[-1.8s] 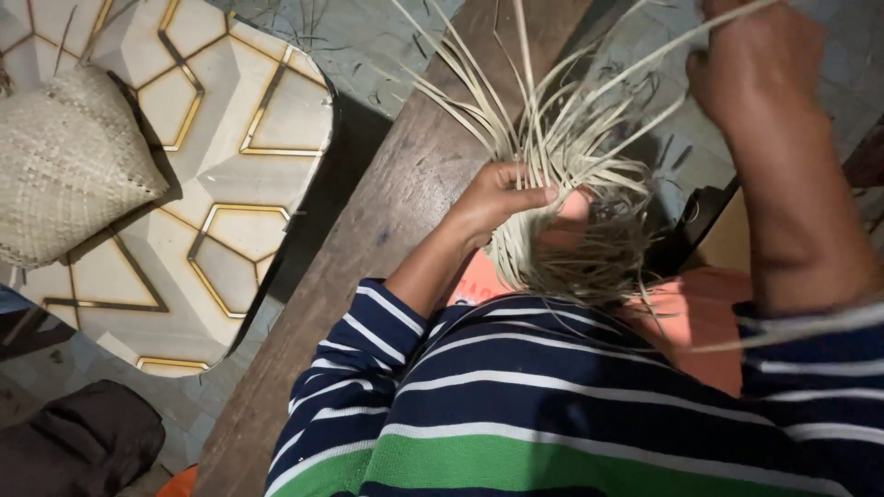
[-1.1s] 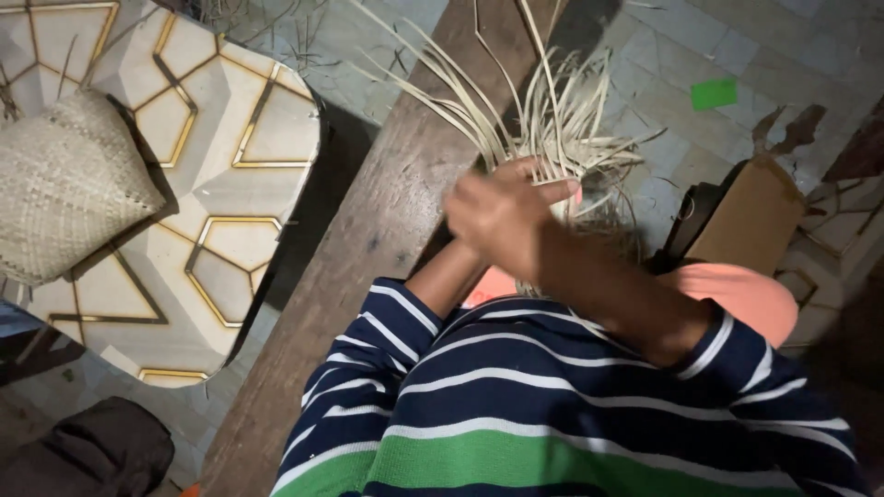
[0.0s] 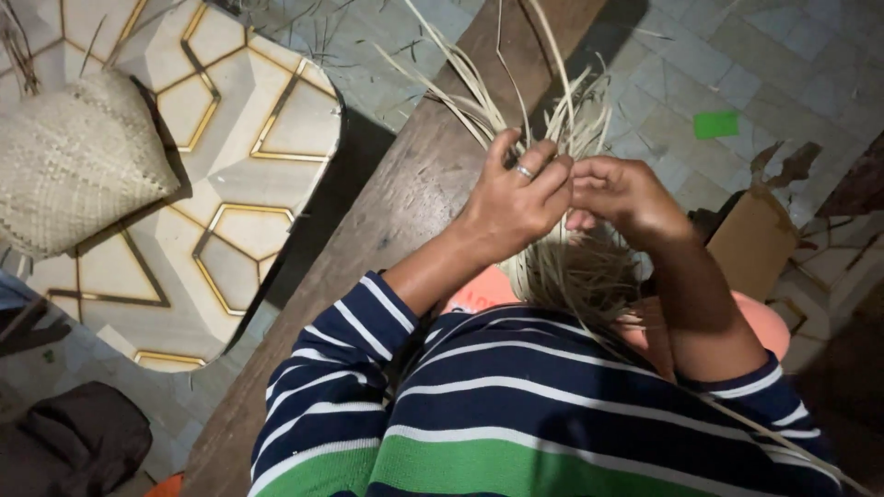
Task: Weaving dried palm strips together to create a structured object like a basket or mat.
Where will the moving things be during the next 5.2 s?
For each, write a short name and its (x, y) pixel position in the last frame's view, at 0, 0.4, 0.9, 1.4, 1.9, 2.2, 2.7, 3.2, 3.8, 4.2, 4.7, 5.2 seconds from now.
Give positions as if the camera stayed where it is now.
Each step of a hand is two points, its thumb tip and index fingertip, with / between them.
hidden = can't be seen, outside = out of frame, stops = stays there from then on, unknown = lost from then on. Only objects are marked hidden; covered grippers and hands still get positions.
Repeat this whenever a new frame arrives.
partly woven palm-strip basket: (569, 228) (555, 228) (545, 226) (536, 226) (536, 223) (537, 227) (543, 226) (553, 225) (552, 229) (553, 231) (585, 189) (560, 222)
left hand: (578, 181)/(567, 185) (551, 190)/(539, 191) (540, 197)/(537, 194) (321, 109)/(325, 94) (507, 159)/(521, 162) (284, 88)/(299, 45) (533, 186)/(516, 178) (535, 194)/(523, 201) (535, 202)/(528, 219) (542, 209)/(535, 222) (586, 157)/(574, 156) (549, 207)/(549, 205)
right hand: (565, 194)/(560, 177) (565, 199)/(567, 161) (561, 201)/(566, 166) (554, 200)/(563, 174) (558, 195)/(568, 174) (560, 198)/(570, 178) (556, 205)/(553, 181) (561, 178)/(553, 188) (557, 211)/(548, 196) (565, 223)/(558, 199) (599, 159)/(597, 140) (564, 195)/(569, 202)

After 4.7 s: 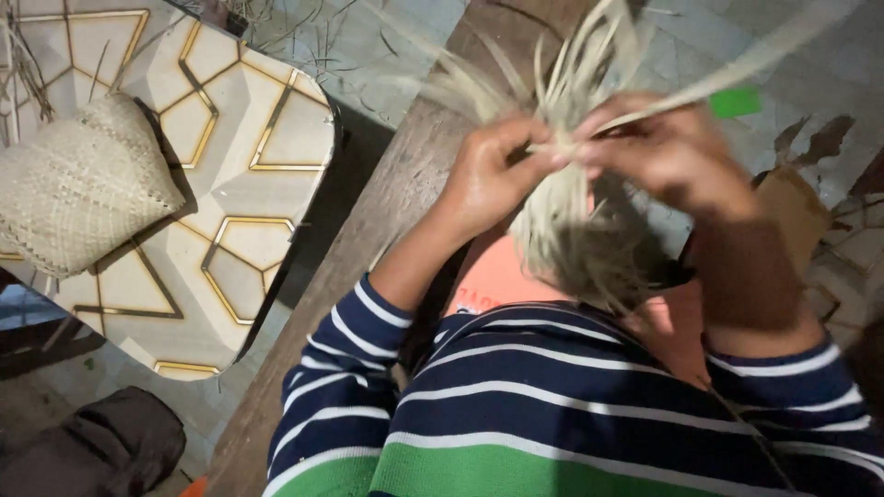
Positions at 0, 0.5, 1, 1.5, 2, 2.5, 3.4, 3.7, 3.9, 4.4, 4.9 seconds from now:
partly woven palm-strip basket: (566, 186) (551, 219) (549, 221) (545, 221) (548, 224) (544, 224) (555, 224) (553, 221) (550, 223) (544, 220) (538, 218)
left hand: (565, 154)/(552, 153) (539, 205)/(539, 202) (534, 235)/(534, 222) (529, 243)/(525, 236) (541, 252)/(536, 249) (536, 251)/(533, 246) (548, 263)/(543, 252) (552, 259)/(551, 249) (552, 268)/(553, 259) (565, 282)/(565, 275) (565, 277)/(558, 266)
right hand: (579, 155)/(576, 136) (554, 191)/(560, 198) (545, 195)/(545, 192) (556, 248)/(561, 265) (568, 212)/(576, 204) (554, 225)/(556, 217) (568, 248)/(568, 257) (576, 247)/(569, 263) (582, 244)/(576, 262) (568, 255)/(572, 261) (539, 252)/(554, 248)

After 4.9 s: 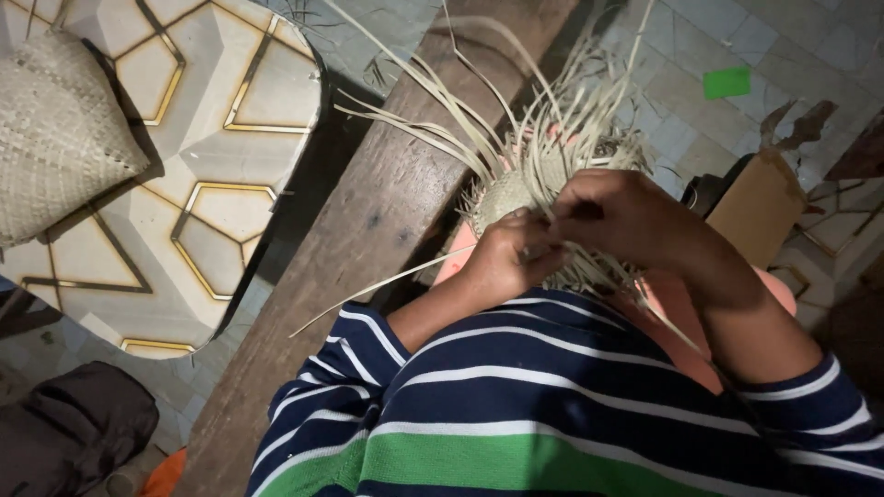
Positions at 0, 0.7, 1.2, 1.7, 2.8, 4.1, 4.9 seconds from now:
partly woven palm-strip basket: (546, 193) (552, 197) (550, 196) (553, 187) (561, 198) (569, 121) (566, 154)
left hand: (570, 256)/(562, 245) (563, 244)/(563, 231) (551, 241)/(556, 233) (554, 241)/(554, 227) (544, 230)/(537, 237) (527, 141)/(531, 129) (540, 181)/(545, 176)
right hand: (546, 230)/(562, 226) (592, 245)/(581, 231) (565, 255)/(572, 260) (535, 221)/(547, 235) (780, 184)/(800, 173) (560, 193)/(573, 193) (588, 201)/(573, 195)

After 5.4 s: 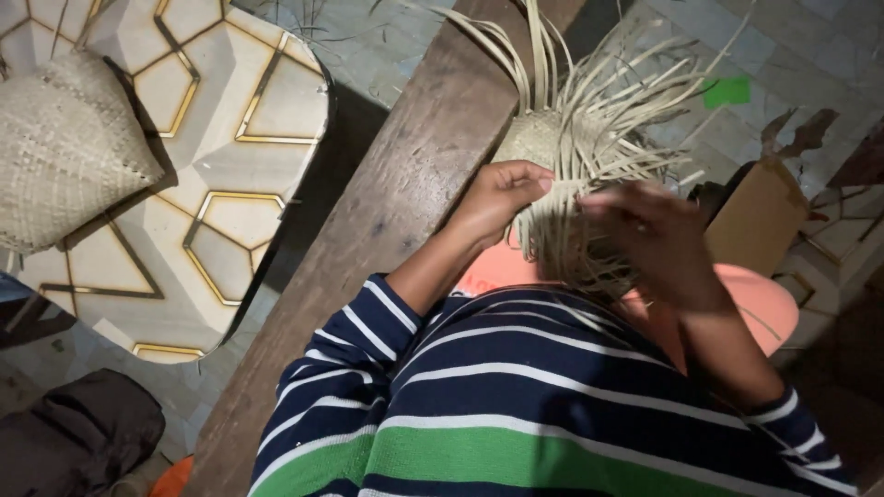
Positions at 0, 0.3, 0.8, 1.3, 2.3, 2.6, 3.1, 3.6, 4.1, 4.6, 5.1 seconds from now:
left hand: (550, 184)/(554, 177) (557, 195)/(563, 184) (555, 198)/(560, 183) (562, 211)/(569, 191) (556, 204)/(570, 190) (557, 199)/(569, 194) (562, 194)/(563, 200) (564, 198)/(571, 189) (570, 207)/(575, 194) (568, 201)/(569, 192) (573, 196)/(568, 187)
right hand: (594, 210)/(589, 202) (569, 201)/(573, 223) (567, 213)/(568, 209) (564, 213)/(571, 216) (596, 228)/(574, 229) (566, 210)/(562, 220) (625, 155)/(606, 159) (585, 179)/(592, 181) (567, 187)/(580, 180) (587, 230)/(584, 228) (589, 196)/(606, 211)

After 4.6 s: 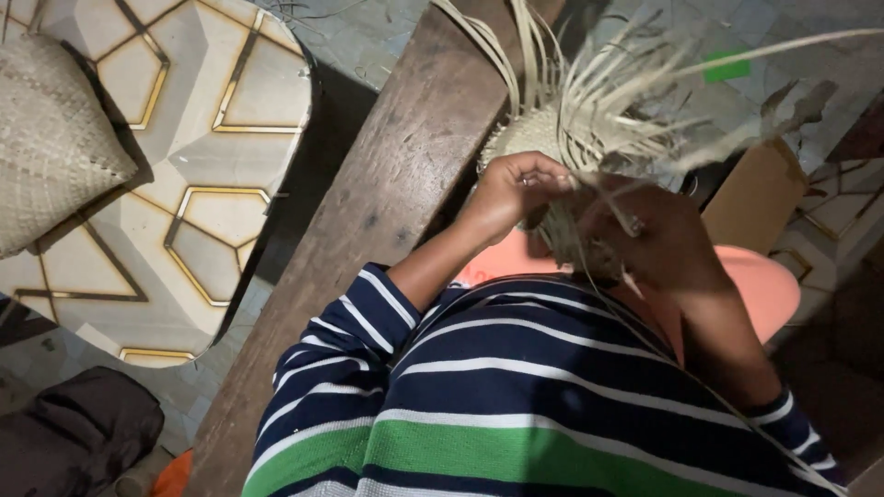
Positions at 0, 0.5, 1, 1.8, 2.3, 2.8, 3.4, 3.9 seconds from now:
left hand: (571, 188)/(571, 178) (575, 182)/(569, 172) (562, 185)/(566, 180) (553, 183)/(553, 175) (570, 211)/(561, 202) (569, 197)/(575, 192) (572, 201)/(574, 189) (566, 190)/(567, 190)
right hand: (592, 219)/(589, 217) (593, 182)/(611, 198) (548, 199)/(551, 190) (549, 200)/(547, 198) (601, 178)/(592, 181) (574, 184)/(587, 182) (577, 219)/(598, 216) (563, 213)/(561, 220)

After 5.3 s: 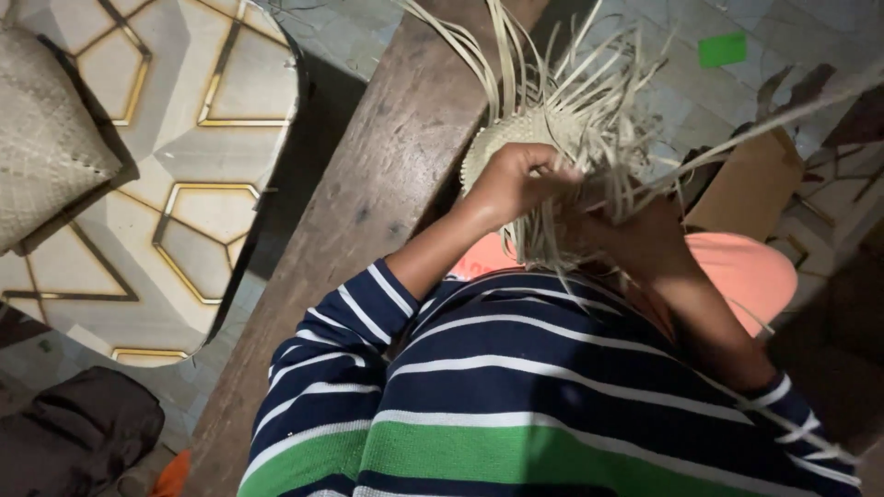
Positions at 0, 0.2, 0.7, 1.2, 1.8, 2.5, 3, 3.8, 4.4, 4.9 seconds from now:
partly woven palm-strip basket: (552, 159) (554, 162) (553, 159) (556, 165) (550, 169) (541, 174) (543, 168) (535, 175) (532, 182) (525, 181)
left hand: (570, 177)/(568, 175) (571, 180)/(571, 175) (568, 174)/(570, 173) (560, 195)/(558, 201) (549, 182)/(555, 177) (552, 205)/(561, 184) (563, 184)/(563, 183) (531, 178)/(532, 159) (546, 210)/(554, 194) (524, 191)/(526, 177)
right hand: (576, 213)/(586, 212) (629, 168)/(645, 200) (563, 168)/(573, 198) (679, 143)/(706, 162) (569, 172)/(583, 163) (561, 163)/(574, 150) (575, 217)/(583, 210) (543, 214)/(543, 213) (551, 177)/(550, 184) (551, 177)/(569, 165)

